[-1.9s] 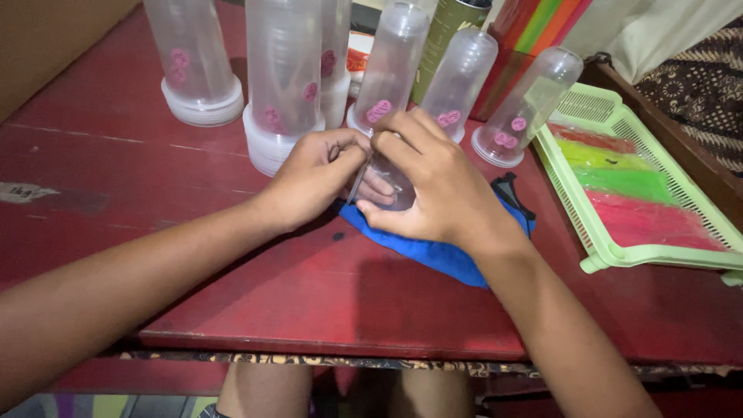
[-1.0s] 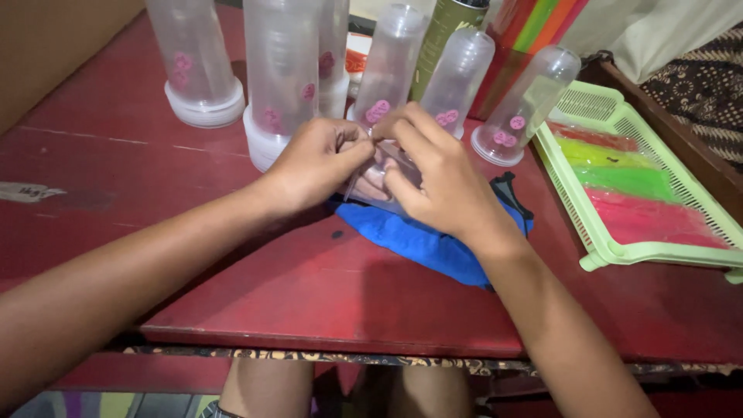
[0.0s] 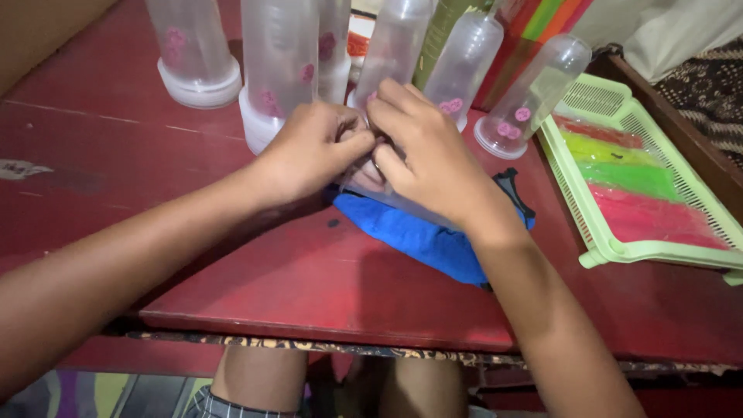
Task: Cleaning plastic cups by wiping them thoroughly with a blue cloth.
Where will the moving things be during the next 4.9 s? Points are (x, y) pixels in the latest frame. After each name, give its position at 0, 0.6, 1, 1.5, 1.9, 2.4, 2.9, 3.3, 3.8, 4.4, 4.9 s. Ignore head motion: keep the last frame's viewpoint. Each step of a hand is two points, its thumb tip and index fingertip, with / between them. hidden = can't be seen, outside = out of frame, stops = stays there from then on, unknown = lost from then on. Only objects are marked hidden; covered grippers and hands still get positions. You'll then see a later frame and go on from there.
left hand: (369, 139)/(336, 149) (357, 141)/(336, 151) (353, 144)/(337, 153) (360, 133)/(333, 146) (358, 134)/(332, 152) (357, 135)/(334, 153) (360, 136)/(332, 151) (361, 139)/(341, 154) (367, 137)/(336, 160) (351, 140)/(363, 136) (369, 153)/(382, 144)
right hand: (378, 143)/(384, 141) (401, 128)/(384, 133) (353, 223)/(379, 138) (363, 202)/(384, 147) (363, 200)/(380, 156) (361, 201)/(377, 154) (358, 200)/(366, 149) (363, 208)/(358, 142) (363, 206)/(369, 154) (364, 193)/(362, 141) (371, 190)/(384, 164)

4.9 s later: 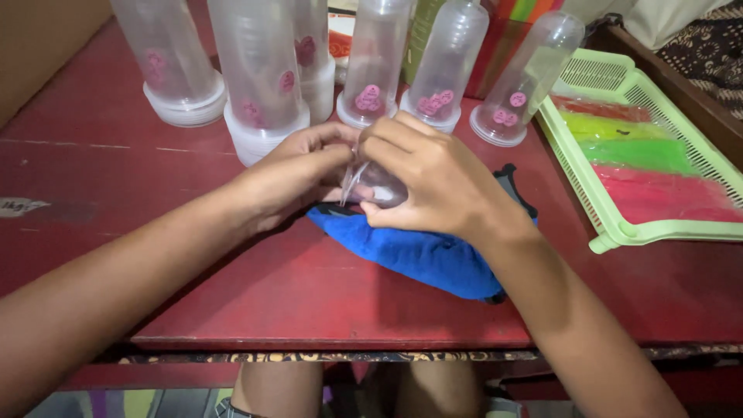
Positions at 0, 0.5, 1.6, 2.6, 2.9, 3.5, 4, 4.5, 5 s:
clear plastic cup with pink sticker: (390, 188) (387, 194) (384, 199) (410, 141) (403, 129) (417, 116) (455, 107) (530, 50) (477, 80)
clear plastic cup with pink sticker: hidden hidden hidden (374, 137) (367, 120) (335, 99) (380, 100) (315, 88) (355, 156)
tall stack of clear plastic cups: (260, 79) (260, 79) (260, 79) (260, 79) (260, 79) (212, 32) (207, 87) stops
left hand: (359, 156)/(372, 146) (372, 156)/(353, 185) (371, 169)/(359, 182) (359, 139)/(346, 151) (351, 126)/(344, 139) (268, 50)/(275, 87) (350, 127)/(342, 120) (264, 101)/(280, 85) (337, 128)/(324, 110)
right hand: (363, 195)/(372, 167) (361, 193)/(387, 165) (361, 209)/(389, 193) (427, 181)/(418, 99) (430, 160)/(423, 94) (468, 108)/(450, 75) (482, 149)/(480, 63) (479, 110)/(563, 32) (441, 143)/(483, 37)

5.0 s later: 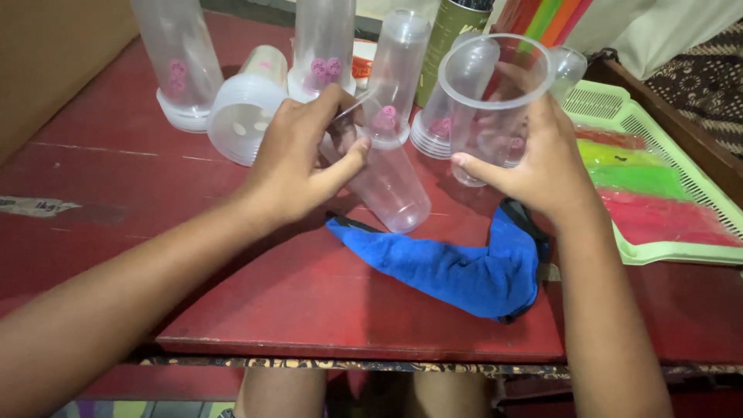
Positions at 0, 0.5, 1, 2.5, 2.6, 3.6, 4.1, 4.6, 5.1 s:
clear plastic cup with pink sticker: (492, 104) (488, 92) (471, 126) (463, 159) stops
clear plastic cup with pink sticker: (378, 170) (373, 128) (345, 117) (494, 55) (495, 54) (463, 65) (352, 7) (289, 21) (227, 35)
tall stack of clear plastic cups: (251, 102) (251, 102) (251, 102) (270, 108) (271, 107) (267, 97) (267, 95) (271, 108) (261, 78)
left hand: (364, 143)/(353, 126) (352, 121)/(343, 108) (307, 76)/(299, 82) (284, 93)/(275, 72) (285, 95)/(286, 47) (296, 195)/(232, 134) (289, 199)/(222, 90) (297, 199)/(165, 64) (287, 182)/(202, 66)
right hand: (456, 161)/(499, 67) (475, 133)/(509, 63) (507, 127)/(480, 110) (479, 119)/(558, 48) (480, 115)/(561, 49) (478, 102)/(527, 19) outside unknown

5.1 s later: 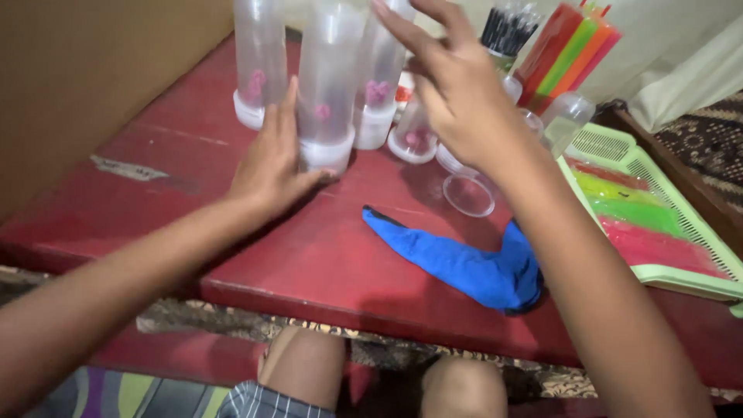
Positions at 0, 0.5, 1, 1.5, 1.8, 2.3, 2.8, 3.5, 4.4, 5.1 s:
blue cloth with black trim: (464, 268) (464, 268) (464, 268) (464, 268) (475, 270) (486, 228) (479, 249) (486, 256) (499, 223) (492, 240)
clear plastic cup with pink sticker: (481, 176) (481, 176) (493, 149) (420, 103) (423, 115) (432, 169) (438, 148) (437, 149) (451, 181) (447, 145)
left hand: (337, 179)/(290, 79) (329, 167)/(312, 103) (437, 195)/(452, 134) (397, 126)/(391, 104) (398, 132)/(406, 120) (402, 145)/(424, 151) (415, 153)/(416, 139) (416, 151)/(417, 144) (427, 190)/(441, 161) (434, 193)/(426, 137)
right hand: (425, 75)/(377, 22) (570, 142)/(563, 121) (530, 125)/(553, 114) (407, 218)/(413, 208) (426, 231)/(432, 217) (480, 162)/(486, 137) (440, 183)/(445, 179) (443, 192)/(445, 184) (508, 142)/(508, 131) (451, 183)/(438, 163)

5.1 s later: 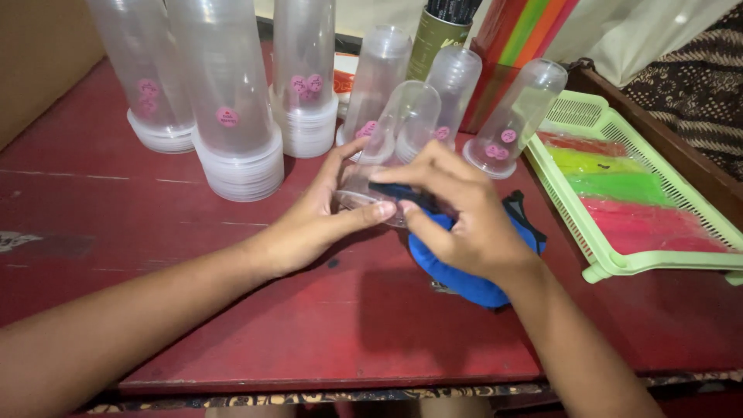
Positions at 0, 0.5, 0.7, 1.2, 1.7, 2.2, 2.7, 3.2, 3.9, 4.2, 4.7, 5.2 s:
blue cloth with black trim: (460, 276) (458, 276) (450, 252) (461, 277) (472, 285) (472, 288) (467, 287) (468, 292) (471, 290) (467, 287) (460, 285) (469, 240)
clear plastic cup with pink sticker: (395, 149) (393, 140) (400, 152) (389, 144) (401, 148) (401, 164) (411, 161) (406, 164) (402, 174) (409, 164) (414, 169) (407, 185)
left hand: (385, 212)/(369, 139) (380, 199)/(371, 129) (385, 213)/(376, 135) (372, 204)/(368, 132) (386, 215)/(368, 143) (390, 218)/(384, 146) (402, 249)/(387, 146) (402, 249)/(390, 146) (399, 262)/(388, 151) (399, 261)/(390, 145) (394, 260)/(398, 148) (394, 261)/(400, 150)
right hand: (402, 200)/(382, 178) (425, 204)/(409, 155) (446, 174)/(441, 141) (422, 196)/(396, 167) (425, 216)/(414, 215) (414, 215)/(407, 213) (395, 218)/(379, 208) (415, 224)/(388, 221) (397, 228)/(387, 219) (388, 226)/(377, 217) (391, 212)/(374, 203) (461, 142)/(445, 126)

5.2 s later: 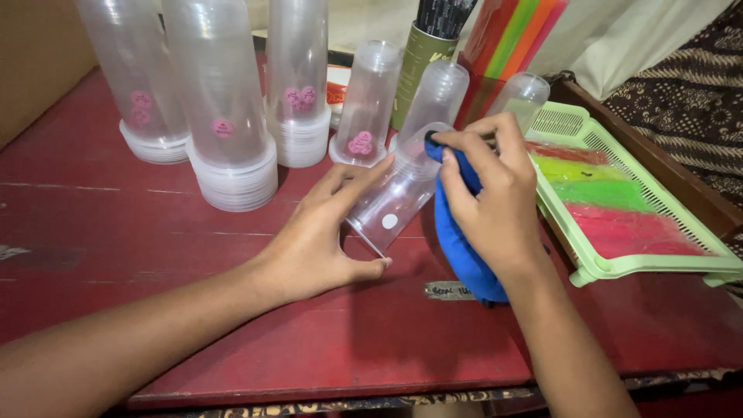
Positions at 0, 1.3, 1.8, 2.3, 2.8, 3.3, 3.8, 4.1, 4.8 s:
blue cloth with black trim: (460, 244) (495, 241) (491, 248) (454, 280) (440, 274) (452, 284) (452, 275) (447, 282) (435, 282)
clear plastic cup with pink sticker: (399, 192) (396, 175) (397, 179) (392, 216) (368, 186) (365, 187) (384, 166) (372, 134) (382, 139)
left hand: (387, 266)/(392, 158) (391, 257)/(374, 160) (391, 260)/(379, 161) (396, 273)/(393, 194) (377, 212)/(356, 170) (362, 204)/(357, 183) (360, 211)/(368, 163) (357, 213)/(336, 122) (345, 218)/(338, 117)
right hand: (451, 150)/(435, 135) (384, 219)/(362, 203) (407, 230)/(396, 232) (430, 202)/(435, 203) (403, 203)/(407, 185) (382, 226)/(375, 203) (389, 224)/(378, 205) (379, 222)/(377, 210) (384, 222)/(385, 219)

